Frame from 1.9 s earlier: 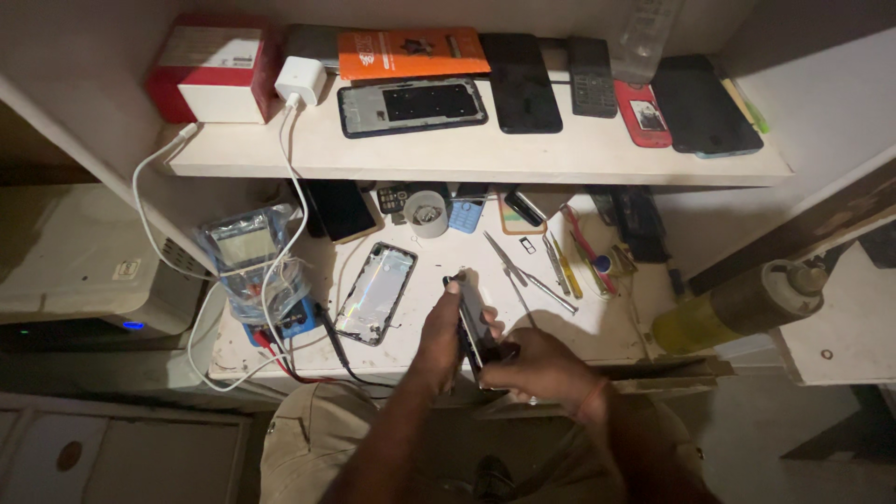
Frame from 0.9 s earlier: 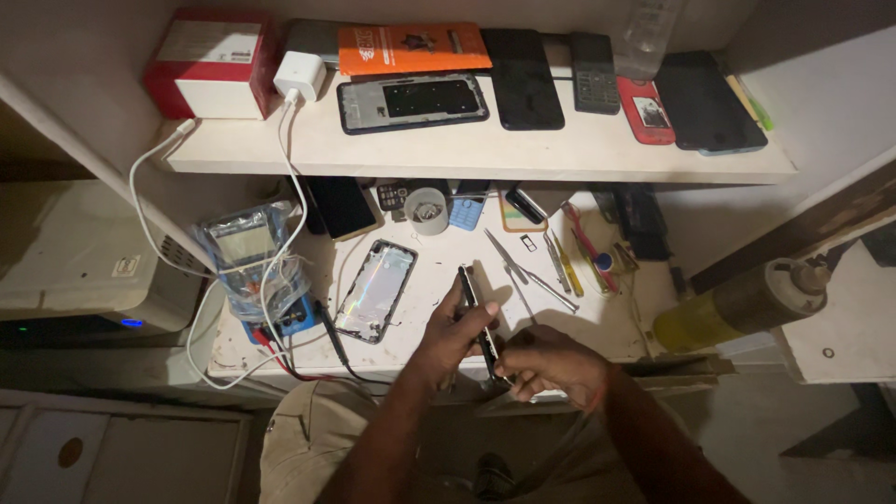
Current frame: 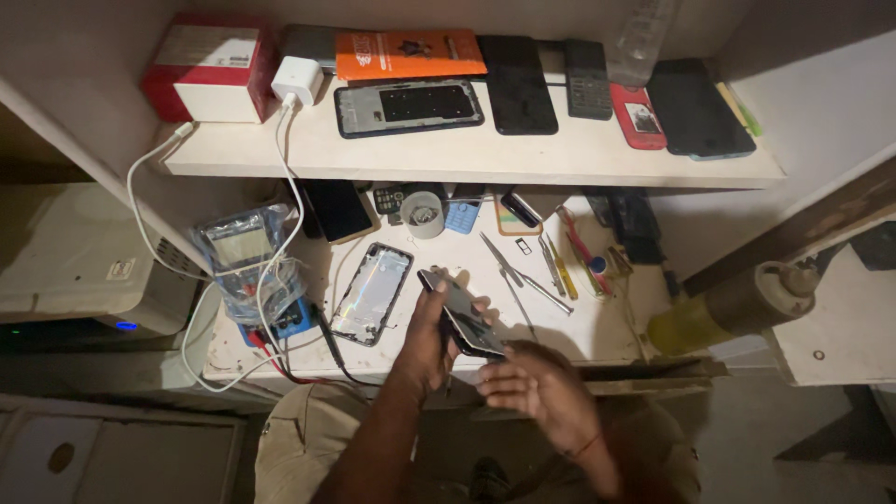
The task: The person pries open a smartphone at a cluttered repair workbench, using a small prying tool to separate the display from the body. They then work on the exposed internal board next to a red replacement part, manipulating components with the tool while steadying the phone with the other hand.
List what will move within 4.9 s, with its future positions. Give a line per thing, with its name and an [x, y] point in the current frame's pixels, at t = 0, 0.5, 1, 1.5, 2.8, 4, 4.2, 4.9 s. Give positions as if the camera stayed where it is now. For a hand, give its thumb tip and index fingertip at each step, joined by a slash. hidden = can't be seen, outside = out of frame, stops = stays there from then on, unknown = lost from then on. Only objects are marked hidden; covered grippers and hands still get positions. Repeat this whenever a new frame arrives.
smartphone body: [461, 315] [475, 311] [464, 311] [464, 312] [461, 309] [462, 305] [465, 300] [470, 299]
red-backed phone display: [456, 316] [475, 311] [463, 311] [462, 312] [461, 307] [464, 303] [467, 299] [471, 297]
left hand: [443, 281]/[460, 278] [470, 299]/[464, 285] [480, 310]/[443, 283] [481, 314]/[443, 284] [479, 330]/[448, 284] [474, 319]/[425, 276] [482, 316]/[423, 266] [470, 295]/[443, 261]
right hand: [511, 346]/[494, 354] [521, 344]/[513, 328] [510, 355]/[500, 321] [518, 352]/[501, 319] [503, 346]/[483, 310] [507, 343]/[488, 315] stops

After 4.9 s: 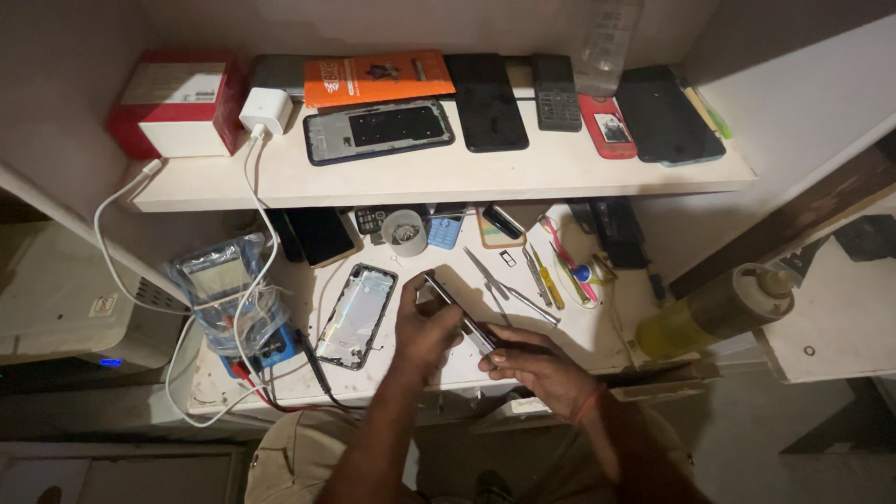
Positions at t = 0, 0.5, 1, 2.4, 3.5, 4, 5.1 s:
smartphone body: [459, 312] [465, 317] [465, 322] [452, 318] [452, 315] [458, 324] [462, 330]
left hand: [460, 309]/[431, 276] [438, 288]/[432, 284] [428, 280]/[435, 291] [414, 296]/[418, 305] [471, 330]/[426, 302] [469, 335]/[426, 301] [473, 343]/[425, 295]

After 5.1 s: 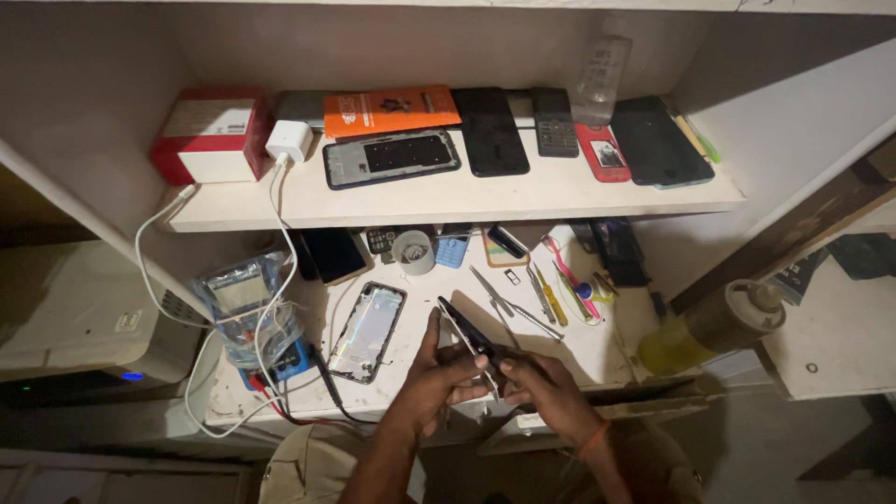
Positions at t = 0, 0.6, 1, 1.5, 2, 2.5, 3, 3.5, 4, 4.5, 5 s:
smartphone body: [469, 347] [464, 354] [465, 351] [464, 350] [449, 345] [453, 343] [459, 342] [461, 339] [454, 334] [459, 341] [466, 345]
red-backed phone display: [475, 340] [472, 349] [471, 349] [472, 347] [453, 344] [456, 342] [463, 339] [468, 326] [500, 317] [506, 333] [508, 333]
left hand: [480, 360]/[432, 313] [456, 324]/[455, 322] [463, 322]/[464, 335] [463, 317]/[468, 326] [466, 317]/[450, 333] [484, 329]/[430, 312] [485, 328]/[433, 312] [481, 307]/[461, 307] [497, 321]/[493, 304] [481, 372]/[456, 318] [477, 406]/[451, 334]
right hand: [509, 362]/[493, 361] [509, 365]/[490, 363] [513, 365]/[493, 364] [510, 361]/[488, 363] [486, 369]/[472, 363] [475, 365]/[472, 354] [459, 375]/[470, 351] [461, 369]/[473, 345] [512, 339]/[495, 339] [527, 346]/[514, 337] [534, 350]/[530, 332]

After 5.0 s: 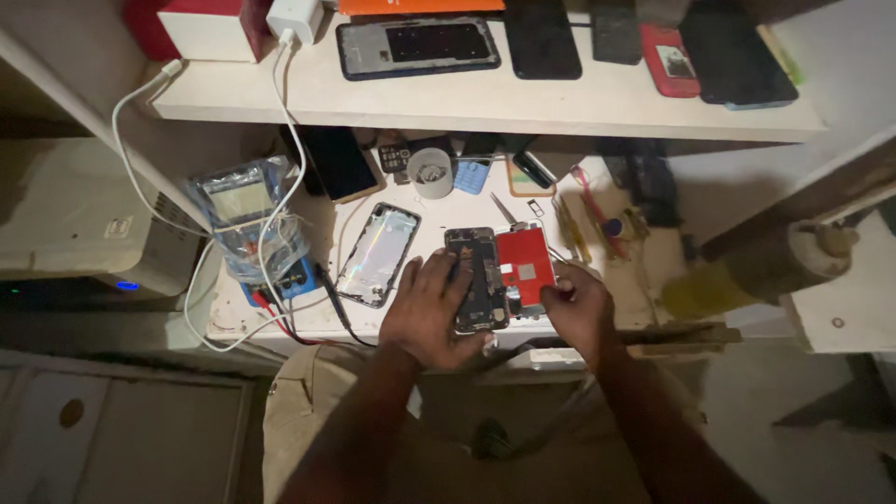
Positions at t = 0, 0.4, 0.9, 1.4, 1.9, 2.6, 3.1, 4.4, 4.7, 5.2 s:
smartphone body: [476, 279] [472, 279] [477, 278] [476, 280] [472, 275] [468, 268] [468, 268] [470, 269] [469, 269] [464, 263]
left hand: [483, 340]/[462, 267] [490, 337]/[461, 268] [489, 332]/[462, 263] [491, 331]/[463, 270] [483, 328]/[459, 263] [474, 322]/[479, 276] [474, 321]/[475, 275] [479, 318]/[466, 266] [477, 321]/[466, 267] [471, 313]/[454, 263]
right hand: [545, 289]/[543, 271] [544, 285]/[551, 268] [562, 281]/[559, 272] [570, 276]/[579, 273] [574, 274]/[586, 279] [573, 275]/[591, 276] [570, 275]/[582, 279] [580, 269]/[588, 277] stops

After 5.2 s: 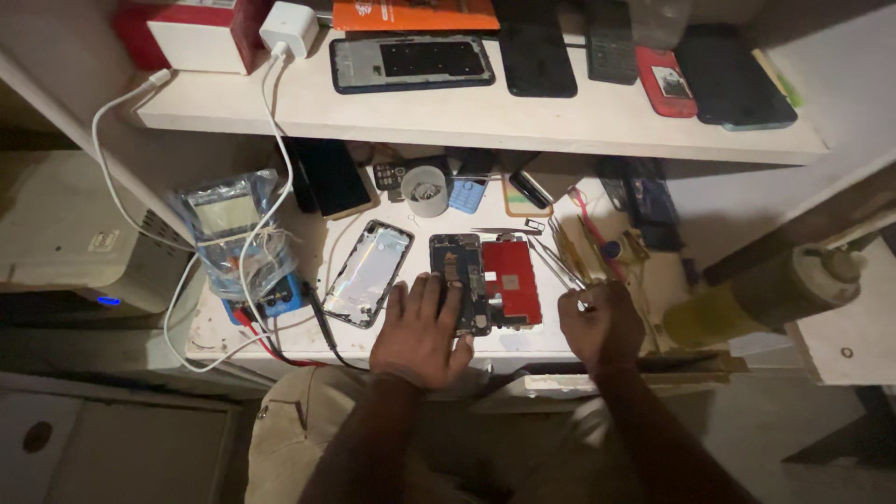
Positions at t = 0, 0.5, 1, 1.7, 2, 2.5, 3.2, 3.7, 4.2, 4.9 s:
thin metal prying tool: [559, 273] [557, 272] [555, 269] [579, 278] [547, 284] [526, 311] [523, 318] [520, 322] [520, 316] [570, 273]
right hand: [573, 290]/[583, 299] [567, 294]/[579, 295] [570, 297]/[578, 297] [605, 292]/[598, 286] [523, 289]/[529, 280] [499, 309]/[506, 301] [494, 312]/[502, 310] [493, 311]/[500, 308] [497, 308]/[503, 307] [595, 293]/[577, 278]

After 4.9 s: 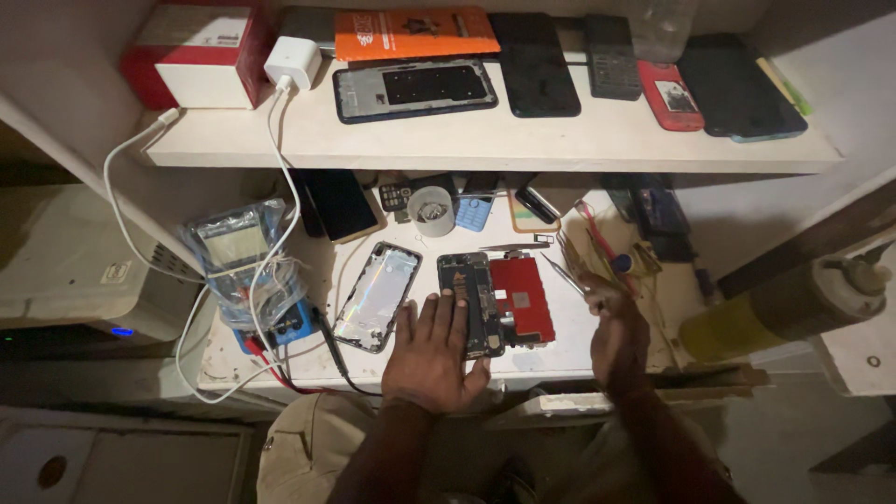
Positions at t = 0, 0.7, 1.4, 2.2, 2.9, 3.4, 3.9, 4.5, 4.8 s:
left hand: [483, 358]/[454, 298] [481, 359]/[454, 297] [479, 360]/[453, 296] [482, 357]/[454, 298] [482, 356]/[446, 296] [481, 354]/[437, 291] [468, 351]/[441, 293] [458, 341]/[429, 287] [459, 341]/[437, 296]
right hand: [607, 306]/[588, 291] [569, 327]/[560, 312] stops

